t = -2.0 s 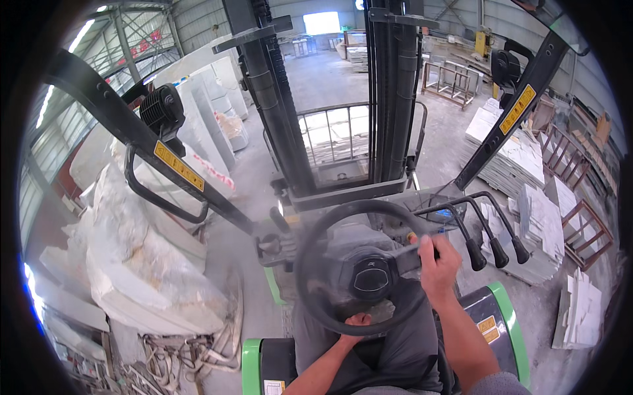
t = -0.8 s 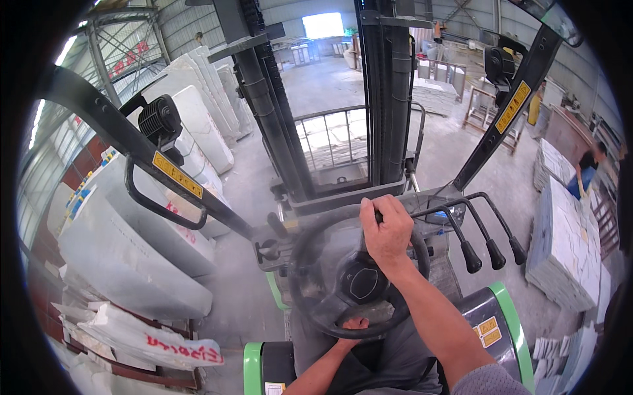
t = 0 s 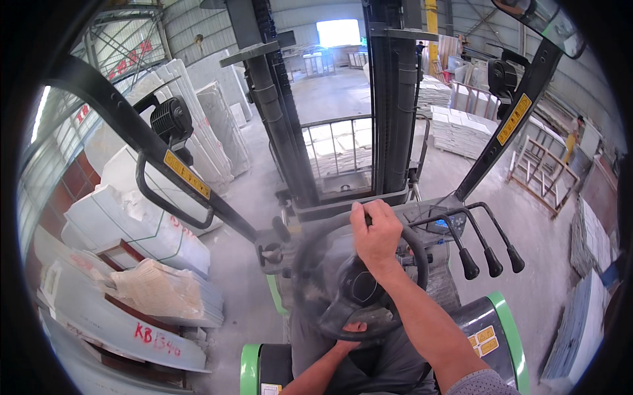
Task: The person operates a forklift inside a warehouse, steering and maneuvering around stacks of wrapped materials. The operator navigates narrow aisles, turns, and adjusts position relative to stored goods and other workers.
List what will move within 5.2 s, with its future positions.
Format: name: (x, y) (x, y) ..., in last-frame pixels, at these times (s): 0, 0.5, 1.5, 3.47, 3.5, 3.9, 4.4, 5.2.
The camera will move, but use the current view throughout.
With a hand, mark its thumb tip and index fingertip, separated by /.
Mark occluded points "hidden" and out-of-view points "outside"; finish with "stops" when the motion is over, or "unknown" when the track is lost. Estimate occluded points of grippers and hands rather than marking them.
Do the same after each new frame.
black steering wheel: (360, 276) (365, 271) (375, 265) (336, 154) (337, 152) (339, 133) (322, 115) (318, 107)
green and black forklift: (354, 234) (343, 237) (348, 233) (320, 145) (321, 144) (319, 123) (311, 111) (307, 100)
left hand: (365, 328)/(362, 328) (365, 320)/(363, 323) (374, 322)/(371, 323) (342, 214)/(342, 213) (342, 206)/(342, 206) (340, 173)/(340, 180) (329, 156)/(328, 162) (300, 122)/(304, 128)
right hand: (356, 205)/(362, 215) (357, 198)/(363, 209) (343, 334)/(352, 334) (314, 103)/(318, 107) (318, 101)/(322, 105) (338, 134)/(341, 135) (283, 98)/(288, 97) (314, 104)/(315, 103)

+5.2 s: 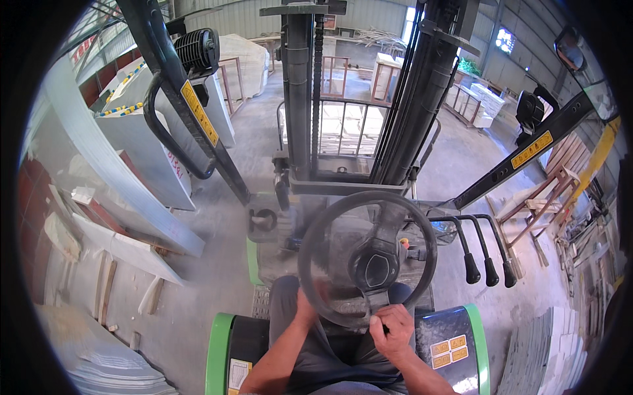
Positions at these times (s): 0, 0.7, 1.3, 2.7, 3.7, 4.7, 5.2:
black steering wheel: (369, 261) (364, 205) (356, 179) (357, 149) stops
short black hydraulic lever: (472, 270) (472, 270) (472, 270) (472, 270) (425, 116) (428, 143) (428, 143)
medium black hydraulic lever: (491, 273) (491, 273) (491, 273) (443, 148) (449, 154) (457, 130) (458, 134)
green and black forklift: (348, 221) (348, 193) (344, 176) (347, 158) stops
left hand: (319, 280)/(325, 291) (297, 175)/(304, 186) (300, 153)/(299, 164) (302, 130)/(306, 141) (303, 134)/(307, 145) (305, 137)/(310, 148) (303, 140)/(307, 152)
right hand: (372, 318)/(376, 322) (400, 230)/(403, 232) (385, 196)/(388, 199) (436, 148)/(438, 144) (433, 131)/(438, 134) (460, 126)/(461, 133) (460, 131)/(462, 137)

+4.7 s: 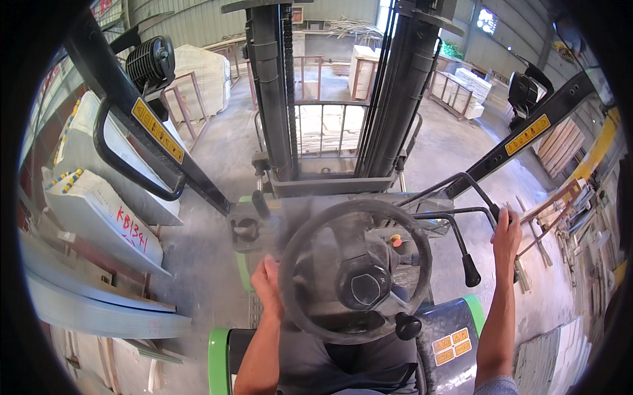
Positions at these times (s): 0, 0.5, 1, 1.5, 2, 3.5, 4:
black steering wheel: (357, 274) (357, 274) (357, 274) (343, 279) (348, 286) (377, 349) outside
medium black hydraulic lever: (500, 215) (499, 220) (491, 245) (480, 285) stops
green and black forklift: (336, 220) (336, 220) (336, 220) (336, 220) (332, 232) (331, 262) (334, 307)
left hand: (268, 257)/(278, 269) (266, 257)/(275, 269) (260, 267)/(272, 273) (256, 273)/(264, 277) (262, 281)/(274, 288) (276, 357)/(276, 355) outside
right hand: (505, 210)/(501, 214) (504, 216)/(502, 219) (493, 241)/(495, 243) (375, 329)/(387, 319) (404, 246)/(405, 240) (461, 363)/(461, 353) outside

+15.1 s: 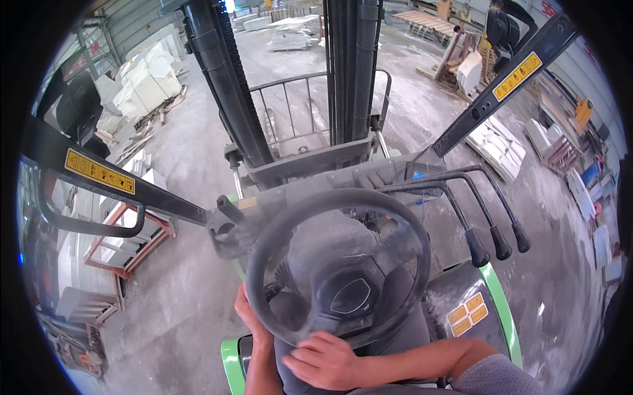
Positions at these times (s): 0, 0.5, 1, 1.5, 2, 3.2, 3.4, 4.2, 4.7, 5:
black steering wheel: (339, 272) outside outside outside (326, 283) (326, 283) (326, 283) (326, 283) (176, 246) (164, 237)
medium black hydraulic lever: (500, 244) (500, 244) (500, 244) (500, 244) (500, 244) (394, 371) (387, 358) (289, 316) (273, 295) (273, 295)
green and black forklift: (322, 200) outside outside outside (320, 207) (320, 207) (320, 207) (320, 207) (173, 212) (162, 206)
left hand: (245, 279)/(256, 289) (257, 394)/outside outside outside/(292, 394) (248, 356)/(263, 359) (173, 286)/(185, 293) (167, 275)/(179, 284) (165, 236)/(173, 241) (161, 219)/(170, 226) (161, 214)/(169, 221)
right hand: (295, 363)/(287, 355) outside outside outside outside (382, 381)/(396, 377) (376, 362)/(396, 354) (262, 311)/(272, 307) (163, 283)/(158, 280) (173, 240)/(170, 239)

